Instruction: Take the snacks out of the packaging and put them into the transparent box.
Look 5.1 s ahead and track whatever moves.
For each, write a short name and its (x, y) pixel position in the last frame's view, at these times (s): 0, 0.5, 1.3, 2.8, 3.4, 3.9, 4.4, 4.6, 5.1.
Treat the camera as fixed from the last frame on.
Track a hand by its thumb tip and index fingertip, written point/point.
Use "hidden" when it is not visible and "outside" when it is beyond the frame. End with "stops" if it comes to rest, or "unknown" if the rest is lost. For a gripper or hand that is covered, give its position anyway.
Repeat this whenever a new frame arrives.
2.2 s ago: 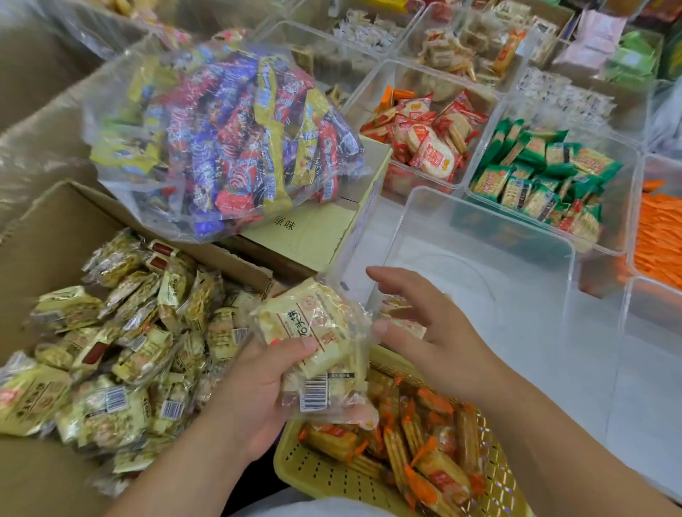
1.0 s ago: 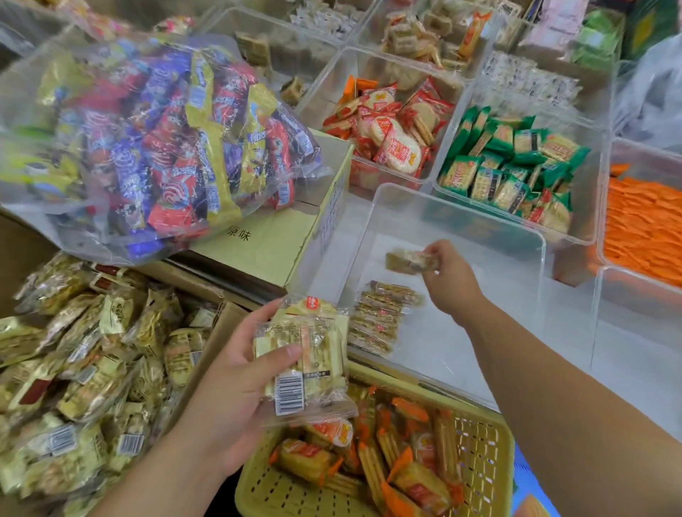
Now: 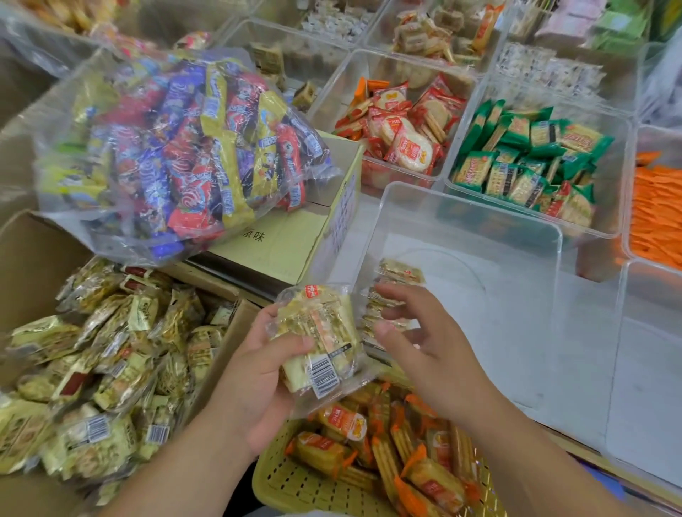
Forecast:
pale yellow wrapped cracker packet: (320, 346) (350, 330) (351, 340) (399, 264) stops
pale yellow wrapped cracker packet: (313, 304) (329, 357) (313, 341) (326, 328) (449, 236) (396, 255) (397, 249) (407, 248) (407, 248)
left hand: (322, 356)/(309, 304) (314, 313)/(331, 307) (321, 332)/(327, 310) (318, 321)/(320, 292) (377, 353)/(342, 294) (376, 351)/(343, 295) (366, 363)/(346, 299) (267, 388)/(261, 342) (91, 409)/(67, 353)
right hand: (377, 323)/(374, 281) (383, 357)/(371, 318) (406, 353)/(363, 319) (381, 294)/(362, 307) (458, 236)/(454, 228) (395, 253)/(396, 243) (387, 252)/(404, 230) (336, 277)/(353, 244) (93, 474)/(132, 426)

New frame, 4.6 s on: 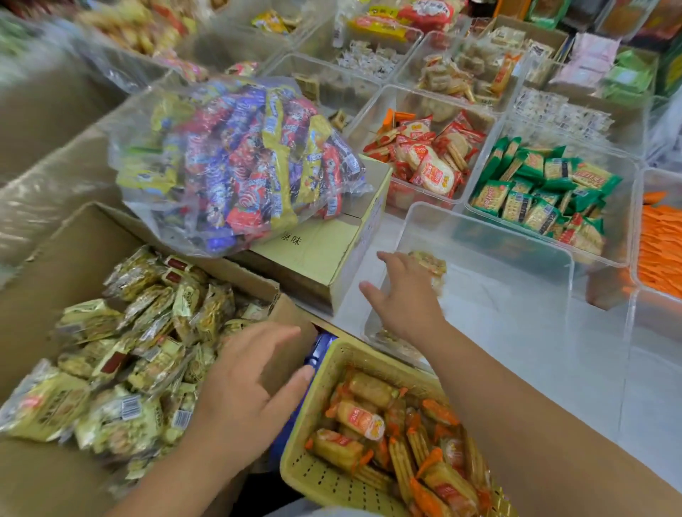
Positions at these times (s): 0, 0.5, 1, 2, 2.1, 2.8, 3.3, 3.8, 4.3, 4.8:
pale yellow wrapped cracker packet: hidden hidden hidden outside outside (203, 362) (359, 348) (449, 270) (437, 242) (432, 246)
pale yellow wrapped cracker packet: hidden hidden hidden (18, 450) (29, 454) (161, 358) (314, 351) (401, 305) (389, 304) (388, 303)
pale yellow wrapped cracker packet: hidden hidden hidden hidden hidden (145, 396) (310, 386) (391, 336) (381, 331) (380, 331)
left hand: (309, 366)/(301, 329) (131, 385)/(111, 333) (173, 384)/(171, 329) (11, 414)/(59, 340) (39, 415)/(68, 349) (157, 356)/(155, 314) (324, 345)/(306, 298) (397, 299)/(385, 265) (379, 304)/(371, 268) (379, 304)/(370, 267)
right hand: (364, 281)/(379, 254) (140, 437)/(170, 401) (162, 429)/(180, 399) (27, 389)/(133, 327) (48, 379)/(119, 341) (294, 363)/(320, 300) (376, 332)/(373, 316) (436, 299)/(436, 268) (436, 256)/(432, 243) (430, 253)/(424, 244)

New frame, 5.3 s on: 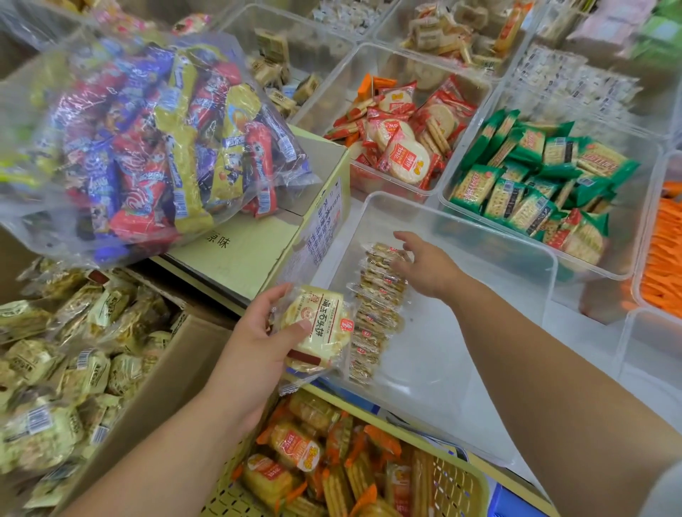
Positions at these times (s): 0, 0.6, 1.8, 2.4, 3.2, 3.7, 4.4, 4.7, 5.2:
pale yellow wrapped cracker packet: (317, 324) (331, 346) (385, 248) stops
pale yellow wrapped cracker packet: (305, 359) (309, 385) (300, 333) (393, 273) (388, 232) (392, 233) stops
left hand: (307, 322)/(296, 282) (319, 341)/(333, 310) (259, 312)/(277, 293) (346, 340)/(315, 282) (346, 368)/(310, 296) (346, 368)/(311, 296) (161, 393)/(163, 375) (2, 422)/outside outside/(2, 340)
right hand: (393, 259)/(396, 232) (365, 365)/(332, 334) (378, 254)/(383, 232) (408, 289)/(406, 264) (391, 236)/(393, 234) (402, 230)/(402, 255) (221, 325)/(236, 300) outside/(42, 463) (32, 478)/(77, 440)

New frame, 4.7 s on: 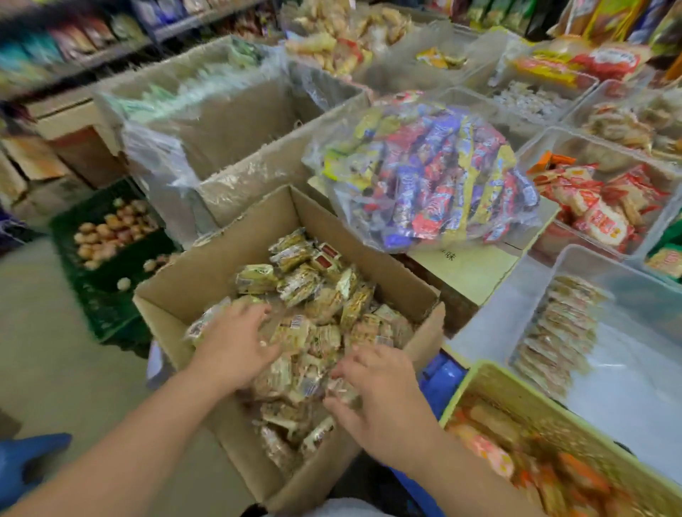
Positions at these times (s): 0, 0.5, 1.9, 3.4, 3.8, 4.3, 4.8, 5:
pale yellow wrapped cracker packet: hidden hidden (235, 369) (495, 450) (619, 488) (637, 503) (658, 510) outside
pale yellow wrapped cracker packet: hidden hidden hidden (446, 363) (555, 384) (585, 408) (584, 403) (551, 395)
pale yellow wrapped cracker packet: hidden hidden (224, 310) (371, 325) (487, 356) (524, 355) (532, 348) (502, 340)
left hand: (285, 344)/(271, 311) (236, 340)/(246, 291) (219, 351)/(212, 341) (393, 346)/(435, 365) (521, 416)/(545, 414) (600, 416)/(571, 406) (606, 435)/(574, 396) (567, 405)/(529, 381)
right hand: (326, 397)/(332, 379) (317, 389)/(331, 375) (217, 376)/(238, 366) (484, 421)/(467, 386) (620, 466)/(574, 414) (611, 471)/(593, 441) (636, 480)/(623, 455) outside

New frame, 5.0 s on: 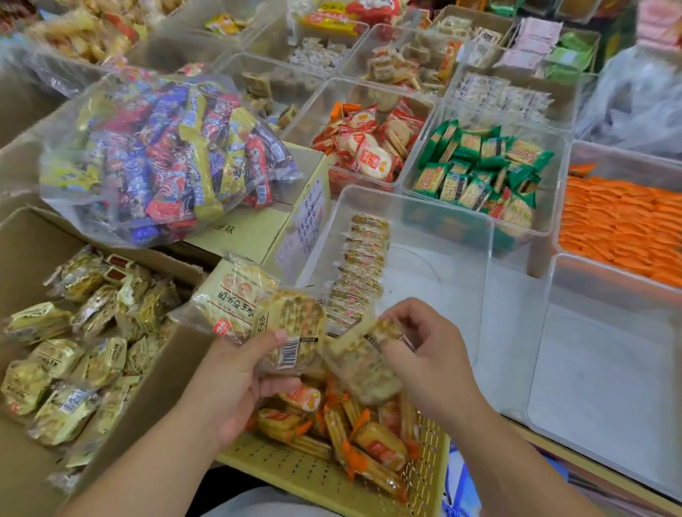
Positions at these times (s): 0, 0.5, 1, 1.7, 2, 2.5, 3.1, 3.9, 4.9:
pale yellow wrapped cracker packet: (365, 359) (382, 328) (394, 329) hidden hidden hidden hidden (388, 338) (388, 338)
pale yellow wrapped cracker packet: (291, 330) (302, 320) (302, 324) (322, 333) (366, 318) (369, 303) (342, 334) (407, 306) hidden
pale yellow wrapped cracker packet: (234, 298) (249, 287) (247, 292) (269, 289) (250, 282) (273, 292) (278, 295) (257, 300) (308, 313)
pale yellow wrapped cracker packet: hidden hidden hidden hidden (295, 324) (310, 337) (298, 351) (296, 340) (310, 361)
left hand: (286, 337)/(286, 324) (304, 326)/(290, 316) (302, 333)/(299, 330) (322, 335)/(319, 312) (275, 292)/(296, 293) (293, 304)/(304, 303) (301, 313)/(312, 308) (278, 319)/(289, 312) (326, 336)/(333, 319)
right hand: (386, 343)/(378, 332) (398, 335)/(391, 321) (405, 329)/(393, 317) (339, 328)/(343, 283) (374, 336)/(384, 309) (375, 330)/(375, 297) (351, 345)/(365, 297) (429, 310)/(419, 298) (326, 315)/(335, 260)

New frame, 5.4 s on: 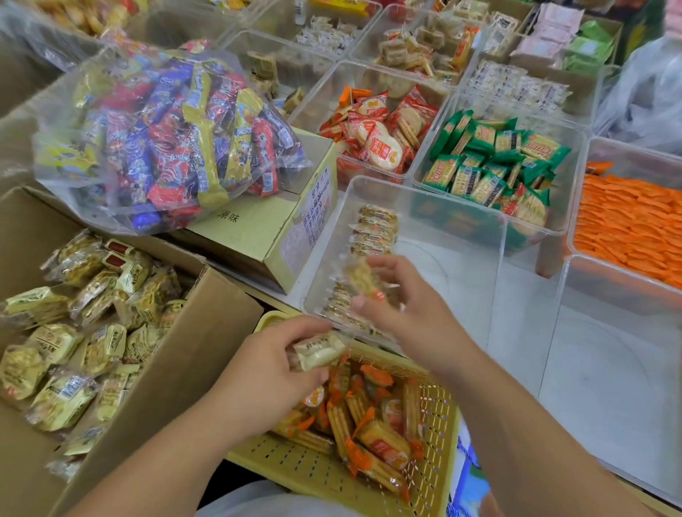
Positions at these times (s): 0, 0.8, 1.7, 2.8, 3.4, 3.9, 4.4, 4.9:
pale yellow wrapped cracker packet: (369, 281) (388, 310) (409, 307) (409, 307) (409, 307) hidden hidden hidden
pale yellow wrapped cracker packet: (318, 351) (289, 329) (425, 254) (397, 296) (293, 316) hidden hidden hidden
left hand: (331, 373)/(340, 331) (275, 320)/(288, 316) (339, 299)/(318, 275) (351, 318)/(316, 263) (54, 388)/(43, 350) (36, 329)/(25, 292) outside outside/(60, 341)
right hand: (351, 302)/(361, 261) (392, 310)/(390, 297) (434, 267)/(437, 254) (383, 305)/(401, 282) (67, 397)/(98, 353) (59, 399)/(108, 379) (68, 397)/(114, 383) (61, 395)/(116, 383)

